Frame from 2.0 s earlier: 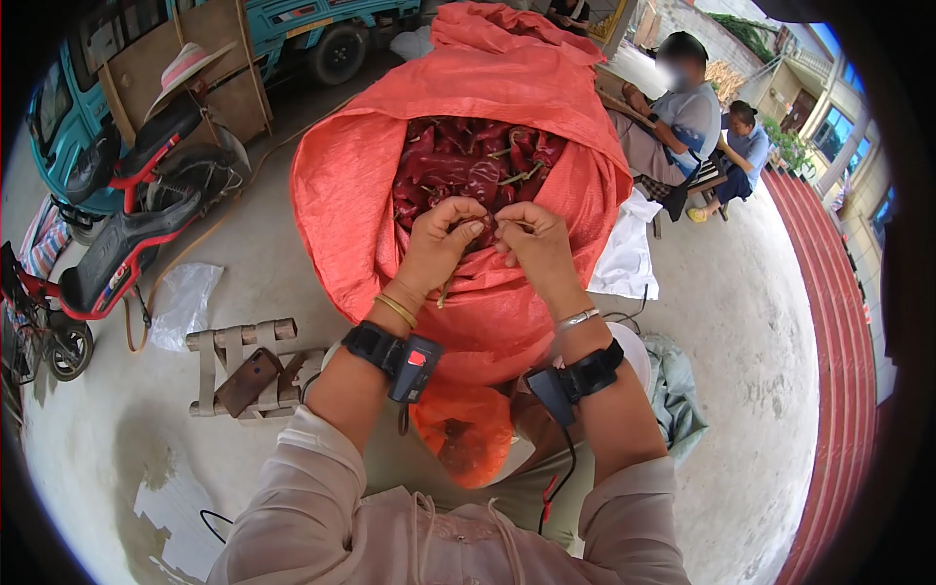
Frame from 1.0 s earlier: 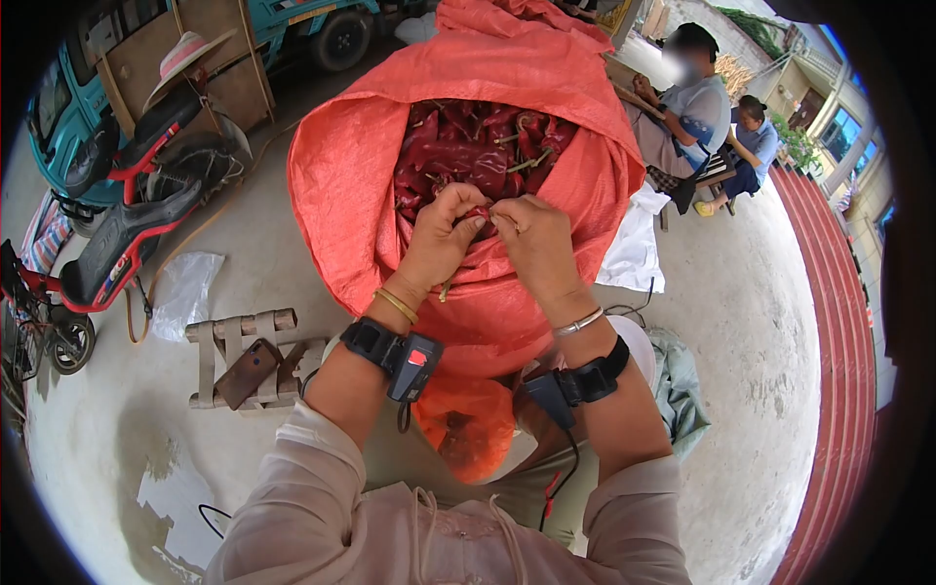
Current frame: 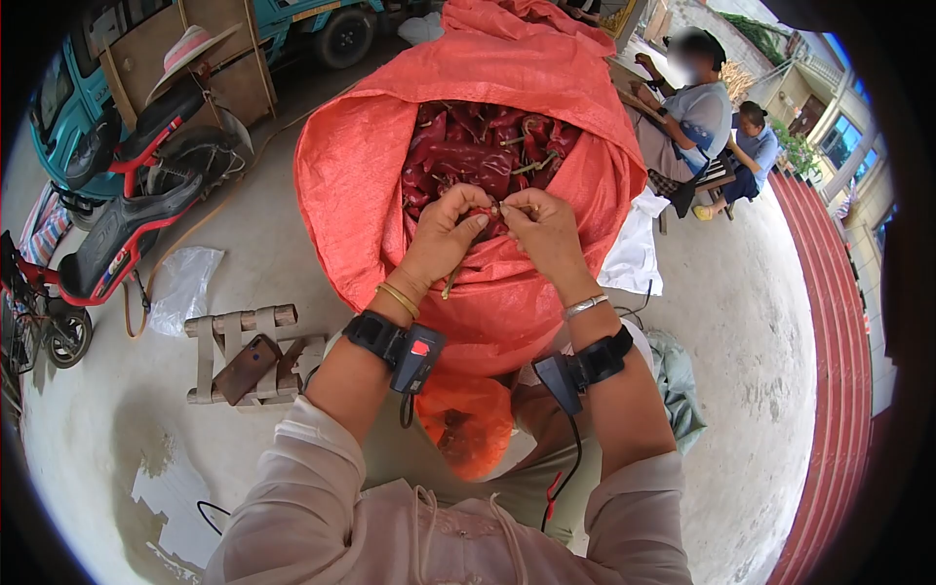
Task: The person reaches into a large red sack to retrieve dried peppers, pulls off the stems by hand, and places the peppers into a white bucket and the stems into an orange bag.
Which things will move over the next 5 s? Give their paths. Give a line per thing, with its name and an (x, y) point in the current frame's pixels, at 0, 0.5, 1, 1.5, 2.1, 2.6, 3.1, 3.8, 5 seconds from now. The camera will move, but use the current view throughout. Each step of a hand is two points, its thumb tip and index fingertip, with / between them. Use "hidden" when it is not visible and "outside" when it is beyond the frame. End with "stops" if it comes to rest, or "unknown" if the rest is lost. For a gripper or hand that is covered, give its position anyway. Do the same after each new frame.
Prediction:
long dried red pepper: (481, 212) (481, 221) (481, 216) (482, 207) (474, 216) (481, 223) (600, 288) hidden hidden
long green pepper stem: (450, 281) (454, 283) (455, 274) (452, 271) (450, 271) (453, 271) (453, 269) (452, 265) (547, 274)
left hand: (484, 219)/(488, 206) (485, 224)/(486, 225) (482, 220)/(479, 218) (483, 218)/(481, 211) (477, 223)/(473, 199) (469, 225)/(473, 201) (446, 201)/(453, 197) (448, 199)/(455, 196) (491, 247)/(504, 221)
right hand: (504, 210)/(501, 210) (498, 216)/(501, 210) (505, 209)/(504, 211) (484, 398)/(488, 392) (488, 358)/(484, 342) (485, 235)/(496, 216) (625, 301)/(631, 297) (638, 330)/(648, 318) (591, 269)/(576, 268)

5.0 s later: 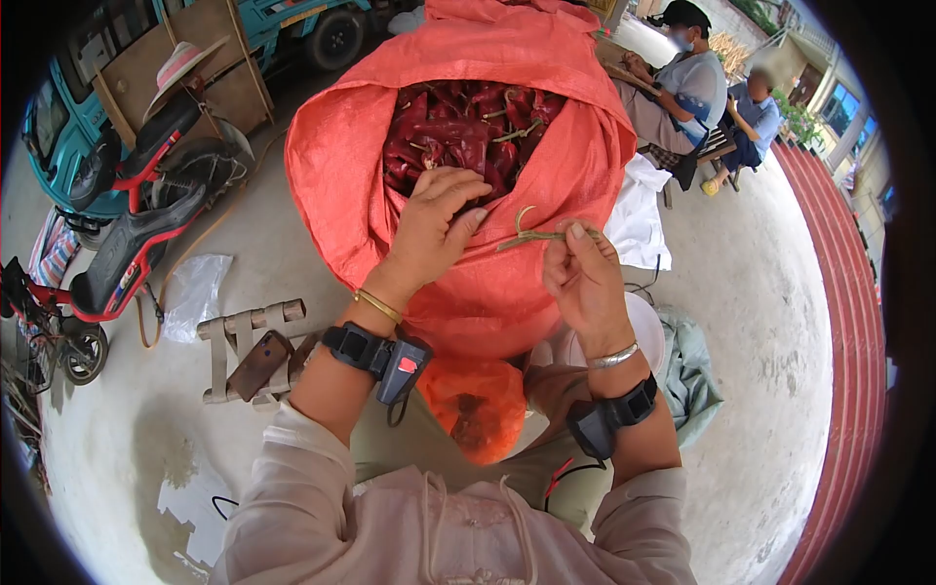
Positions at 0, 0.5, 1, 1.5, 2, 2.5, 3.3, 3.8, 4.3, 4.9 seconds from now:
small dried red pepper: hidden hidden hidden (493, 219) (507, 246) (496, 243) (492, 227) stops
left hand: (477, 217)/(486, 189) (462, 204)/(471, 187) (432, 179)/(438, 157) (489, 242)/(486, 193) (495, 254)/(510, 212) (503, 255)/(508, 224) (497, 237)/(492, 223) (490, 236)/(486, 227) (494, 237)/(489, 229) (487, 234)/(486, 228)
right hand: (576, 228)/(561, 227) (489, 388)/(489, 377) (501, 202)/(503, 189) (526, 207)/(512, 193) (514, 253)/(518, 235) (520, 247)/(522, 235) (507, 220)/(504, 224) (503, 219)/(499, 222) (506, 231)/(511, 230) (510, 219)/(508, 219)

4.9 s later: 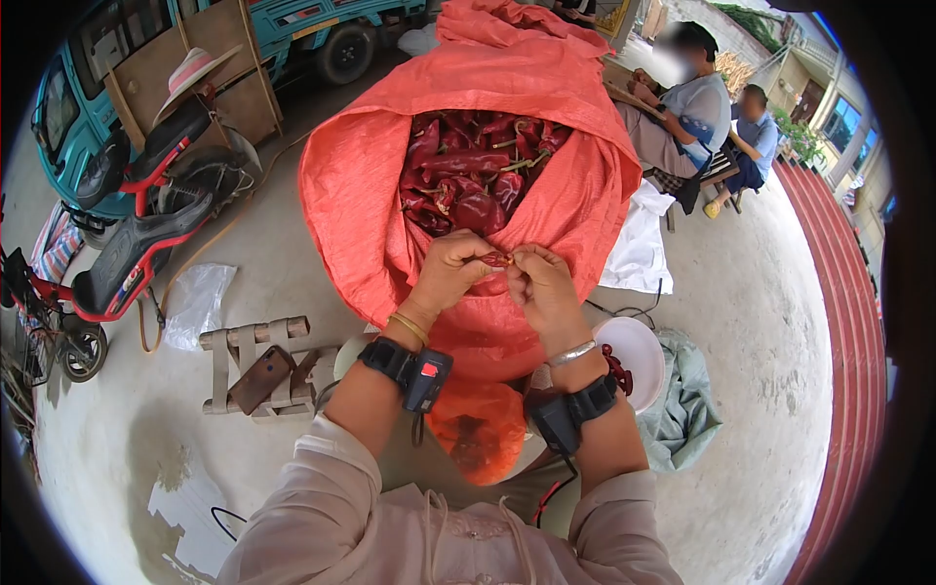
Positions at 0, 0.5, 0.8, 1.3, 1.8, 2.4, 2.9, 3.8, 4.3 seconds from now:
small dried red pepper: (494, 262) (491, 266) (494, 261) (497, 257) (490, 253) (476, 254) (490, 252) stops
left hand: (494, 265)/(494, 259) (493, 271)/(492, 263) (495, 264)/(494, 259) (498, 266)/(492, 260) (492, 262)/(495, 253) (488, 242)/(487, 246) (487, 260)/(496, 250) (495, 267)/(500, 256) (491, 259)/(493, 258)
right hand: (517, 252)/(515, 252) (507, 266)/(514, 264) (508, 253)/(508, 253) (517, 250)/(518, 251) (485, 398)/(486, 394) (477, 403)/(479, 394) (510, 257)/(514, 249) (497, 256)/(501, 256) (503, 246)/(502, 249)

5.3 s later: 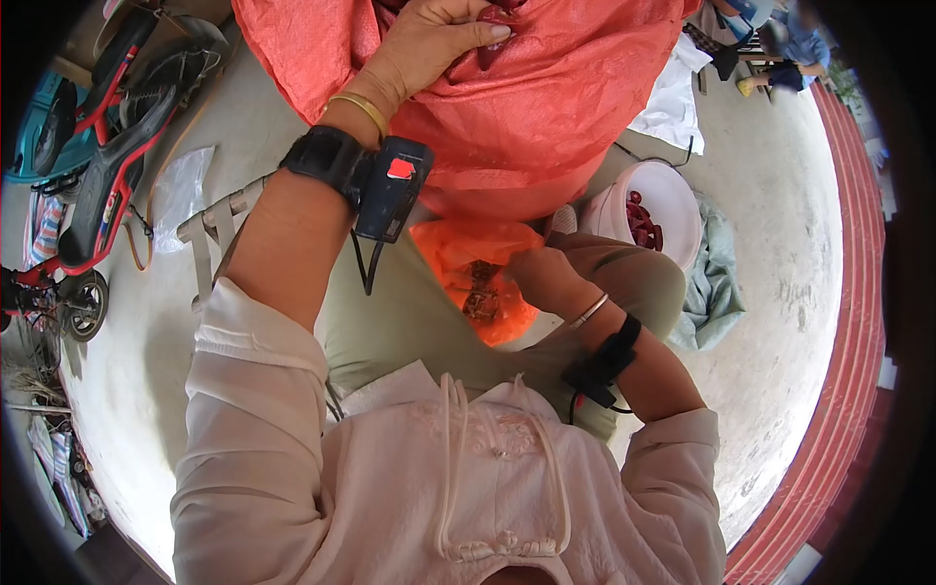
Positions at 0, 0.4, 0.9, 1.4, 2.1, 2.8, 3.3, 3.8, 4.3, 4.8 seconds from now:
small dried red pepper: (493, 32) (501, 38) (625, 72) hidden hidden hidden hidden hidden hidden hidden
tapered dried red pepper: hidden hidden hidden hidden outside (531, 166) (520, 200) (532, 205) (510, 208) (523, 231)
left hand: (492, 31)/(500, 25) (497, 50)/(505, 37) (496, 49)/(511, 39) outside outside (532, 176)/(539, 169) (533, 197)/(532, 205) (531, 195)/(538, 193) (522, 193)/(528, 197) (530, 219)/(540, 216)
right hand: (511, 283)/(508, 277) (537, 115)/(543, 86) (649, 82)/(652, 71) (701, 180)/(709, 168) (528, 41)/(524, 22) (561, 153)/(558, 145) (542, 183)/(536, 184) (562, 180)/(557, 183) (526, 272)/(522, 261) (537, 227)/(534, 224)

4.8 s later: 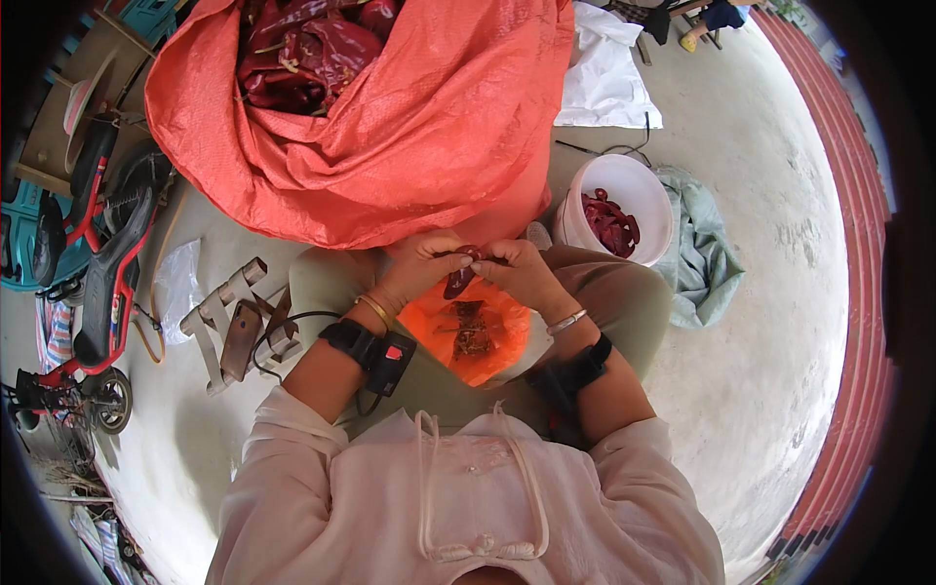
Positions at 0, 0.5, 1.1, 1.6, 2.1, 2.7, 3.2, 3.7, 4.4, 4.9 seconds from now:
tapered dried red pepper: (462, 272) (652, 185) hidden hidden hidden hidden hidden hidden hidden hidden
dried red pepper with pale stem: hidden hidden (286, 50) (313, 35) (278, 48) (407, 188) (404, 226) (441, 260) (638, 193) hidden
left hand: (465, 259)/(474, 254) (473, 261)/(483, 249) (285, 71)/(280, 69) (319, 44)/(308, 41) (279, 73)/(265, 52) (405, 206)/(396, 178) (400, 236)/(407, 208) (443, 268)/(456, 248) (466, 326)/(463, 320) (459, 345)/(464, 337)
right hand: (473, 265)/(472, 262) (595, 202)/(584, 202) (474, 189)/(470, 189) (440, 196)/(438, 196) (380, 94)/(379, 65) (435, 165)/(433, 165) (482, 187)/(470, 200) (472, 293)/(472, 273) (642, 193)/(660, 180) (630, 182)/(633, 180)

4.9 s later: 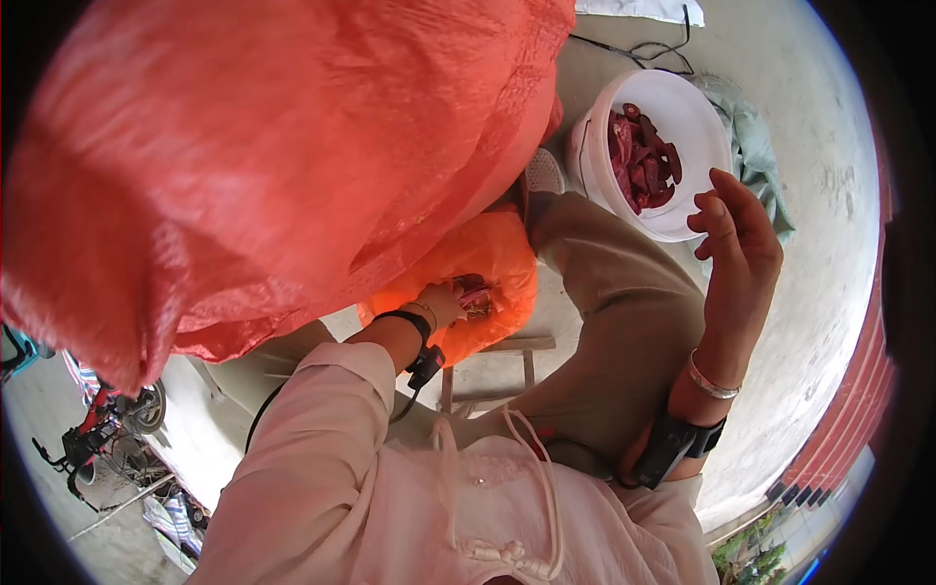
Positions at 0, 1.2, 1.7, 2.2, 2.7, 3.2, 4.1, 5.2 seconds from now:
wrinkled dried red pepper: (474, 297) (428, 362) (383, 392) (387, 362) (381, 344) (389, 341) (404, 333) (437, 430)
left hand: (452, 318)/(459, 304) (402, 351)/(432, 338) (391, 403)/(399, 381) (381, 387)/(388, 372) (381, 368)/(388, 348) (384, 362)/(395, 346) (388, 347)/(401, 350) (422, 464)/(411, 430)
right hand: (711, 192)/(713, 174) (481, 383)/(461, 360) (379, 390)/(376, 382) (390, 346)/(398, 349) (391, 335)/(398, 339) (405, 328)/(401, 336) (419, 308)/(419, 318) (464, 314)/(470, 309)

